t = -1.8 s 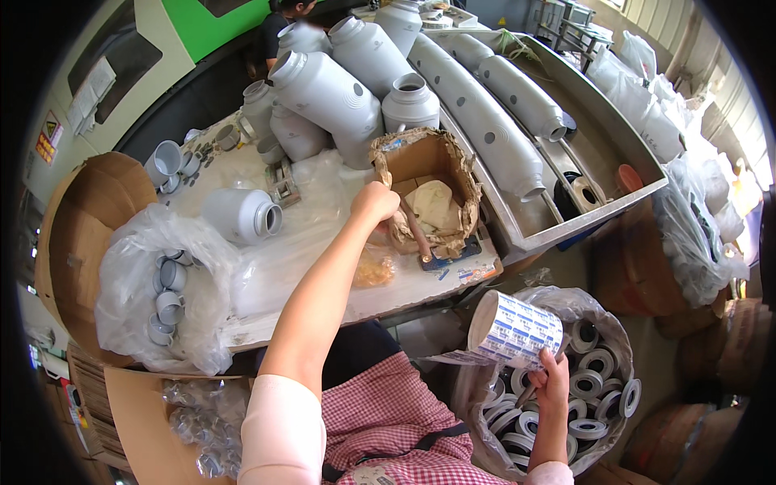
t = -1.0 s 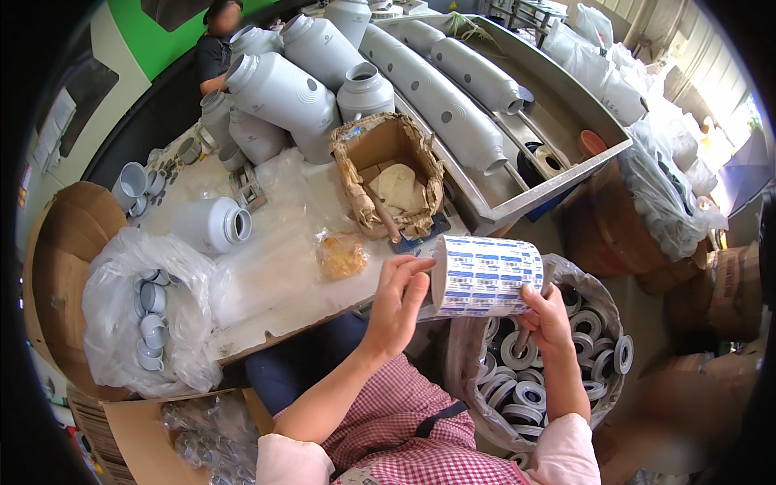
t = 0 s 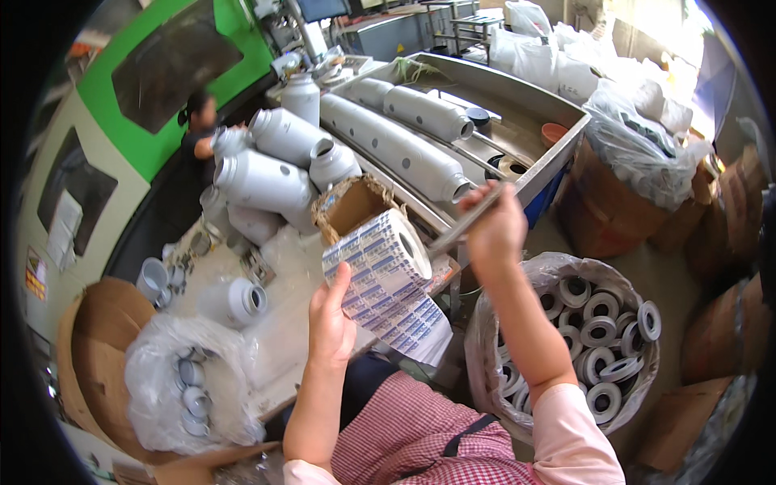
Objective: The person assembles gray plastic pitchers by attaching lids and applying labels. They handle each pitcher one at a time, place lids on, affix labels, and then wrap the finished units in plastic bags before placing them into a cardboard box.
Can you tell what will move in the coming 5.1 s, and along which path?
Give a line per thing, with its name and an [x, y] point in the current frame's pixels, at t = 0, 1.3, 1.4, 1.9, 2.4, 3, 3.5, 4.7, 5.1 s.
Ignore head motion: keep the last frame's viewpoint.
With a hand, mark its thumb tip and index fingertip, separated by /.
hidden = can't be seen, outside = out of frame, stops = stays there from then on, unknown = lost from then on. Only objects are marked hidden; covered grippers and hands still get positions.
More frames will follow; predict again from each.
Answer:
roll of blue and white labels: [377, 267] [375, 244] [381, 243] [380, 239] [375, 238] [366, 240] [365, 238] [372, 226] [368, 220]
left hand: [338, 267]/[356, 258] [344, 223]/[359, 230] [350, 223]/[362, 234] [354, 227]/[361, 237] [331, 244]/[343, 248] [339, 263]/[330, 258] [337, 257]/[332, 257] [364, 259]/[346, 244] [386, 292]/[378, 284]
right hand: [512, 184]/[492, 184] [398, 209]/[393, 220] [399, 209]/[397, 217] [394, 207]/[393, 211] [387, 206]/[381, 203] [385, 209]/[372, 197] [373, 204]/[370, 202] [400, 231]/[400, 213] [443, 260]/[432, 266]

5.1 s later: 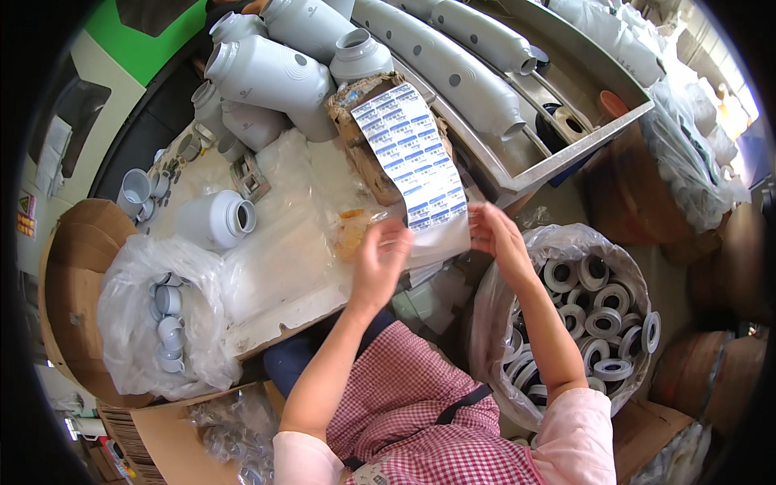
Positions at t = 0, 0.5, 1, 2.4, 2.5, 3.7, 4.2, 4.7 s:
wooden-handled hammer: hidden hidden hidden [406, 193] [405, 196] [383, 332] hidden hidden
dark blue tool with sticker: hidden hidden [510, 236] [467, 250] [468, 250] [493, 312] [492, 332] [493, 309]
left hand: [407, 231]/[397, 217] [446, 294]/[448, 286] [451, 284]/[450, 277] [407, 186]/[426, 196] [405, 192]/[424, 204] [349, 338]/[340, 329] [408, 284]/[409, 276] [430, 238]/[434, 199]
right hand: [483, 205]/[466, 208] [445, 219]/[434, 200] [506, 260]/[513, 223] [483, 266]/[476, 231] [485, 267]/[478, 232] [497, 328]/[500, 295] [496, 349]/[501, 321] [496, 327]/[502, 296]

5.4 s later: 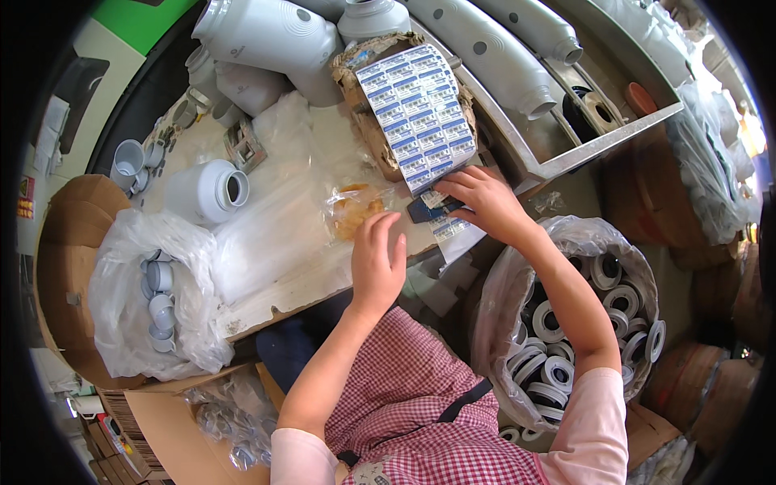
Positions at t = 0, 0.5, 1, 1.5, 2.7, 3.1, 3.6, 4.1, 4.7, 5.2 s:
dark blue tool with sticker: [435, 206] [434, 203] [433, 211] [426, 191] [438, 189] stops
gray plastic pitcher: [206, 193] [206, 193] [206, 193] [206, 193] [206, 193] [206, 193] [174, 260] [338, 401] [338, 393] [339, 381]
small barcode label: hidden hidden hidden hidden hidden hidden [486, 282] [433, 386] [433, 379] [472, 267]
left hand: [404, 239]/[399, 216] [445, 256]/[441, 232] [455, 291]/[462, 280] [454, 293]/[452, 285] [301, 367]/[301, 366] [224, 248]/[214, 234] [191, 293]/[146, 269] [299, 373]/[296, 370] [279, 360]/[277, 340] [309, 436]/[296, 418]
right hand: [455, 217]/[438, 185] [450, 220]/[444, 188] [454, 222]/[443, 191] [449, 200]/[445, 177] [503, 255]/[504, 248] [509, 267]/[511, 261] [495, 295]/[496, 290] [442, 388]/[445, 383] [442, 379]/[442, 364] [480, 272]/[481, 266]

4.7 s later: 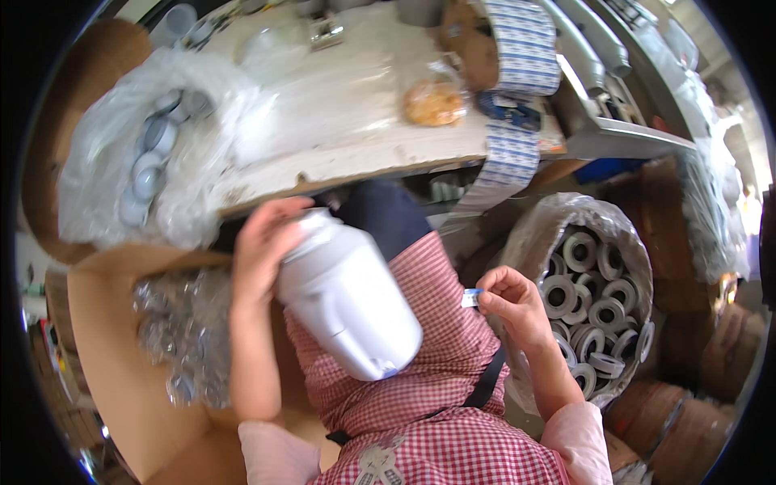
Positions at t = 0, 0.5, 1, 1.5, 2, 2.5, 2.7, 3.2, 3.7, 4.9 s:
gray plastic pitcher: [349, 298] [332, 305] [324, 320] [341, 302] [368, 316] [355, 311] [357, 309] [377, 340] [383, 365] [394, 301]
gray ring-shaped base lid: hidden hidden hidden hidden [377, 215] [326, 242] [334, 244] [359, 274] [363, 306] hidden
small barcode label: [472, 297] [505, 209] [498, 206] hidden hidden hidden hidden hidden hidden hidden
left hand: [293, 228]/[294, 209] [280, 366]/[266, 343] [272, 354]/[273, 338] [273, 235]/[289, 273] [289, 237]/[295, 183] [270, 244]/[304, 240] [283, 256]/[316, 251] [309, 287]/[341, 291] [293, 295]/[348, 304] [315, 220]/[324, 212]
right hand: [484, 296]/[485, 280] [512, 215]/[514, 211] [499, 210]/[511, 203] [553, 303]/[568, 288] [416, 187]/[395, 174] [358, 232]/[348, 231] [374, 235]/[355, 242] [390, 323]/[376, 290] [411, 342]/[391, 323] [426, 362]/[409, 346]

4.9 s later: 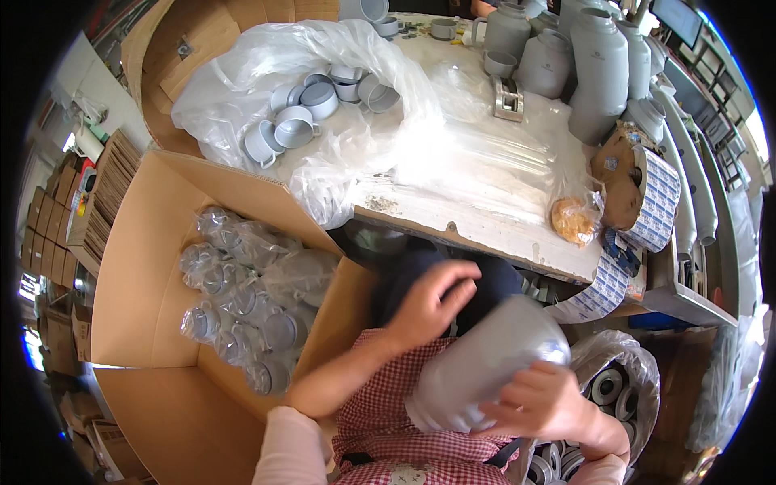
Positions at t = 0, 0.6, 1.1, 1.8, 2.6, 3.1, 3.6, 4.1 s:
gray plastic pitcher: [487, 366] [459, 349] [459, 349] [451, 378] [449, 390] stops
gray cup-shaped lid: [295, 126] [297, 119] [511, 239] [466, 300] [464, 314] stops
clear plastic bag: hidden hidden hidden hidden [479, 175] [480, 168] [492, 187] [490, 309]
left hand: [458, 271]/[464, 267] [315, 111]/[311, 108] [458, 241]/[458, 222] [452, 286]/[470, 263] [437, 210]/[443, 231] [475, 162]/[483, 168] [431, 173]/[436, 188] [402, 364]/[405, 373]
right hand: [493, 423]/[492, 405] [499, 374]/[503, 330] [509, 267]/[526, 220] [489, 279]/[473, 276] [470, 161]/[473, 167] [480, 152]/[483, 152] [547, 160]/[535, 174] [500, 359]/[505, 358]

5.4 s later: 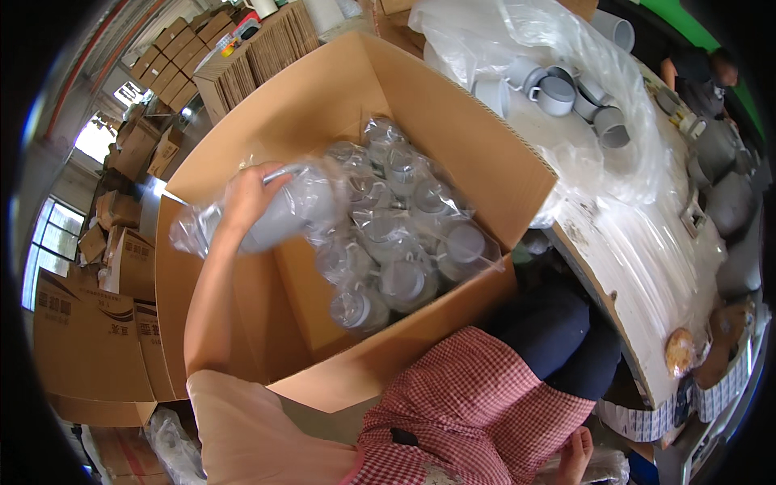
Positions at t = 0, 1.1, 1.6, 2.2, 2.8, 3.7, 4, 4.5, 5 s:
gray plastic pitcher: hidden [719, 417] hidden [602, 438] [516, 389] [555, 424] [561, 418] stops
small barcode label: hidden hidden hidden hidden [606, 438] [581, 414] [576, 412] [577, 409] [578, 403]
left hand: [292, 184]/[289, 177] [365, 225]/[366, 218] [536, 313]/[549, 314] [617, 369]/[630, 344] [568, 318]/[530, 342] [561, 398]/[563, 387] [566, 397]/[566, 389] stops

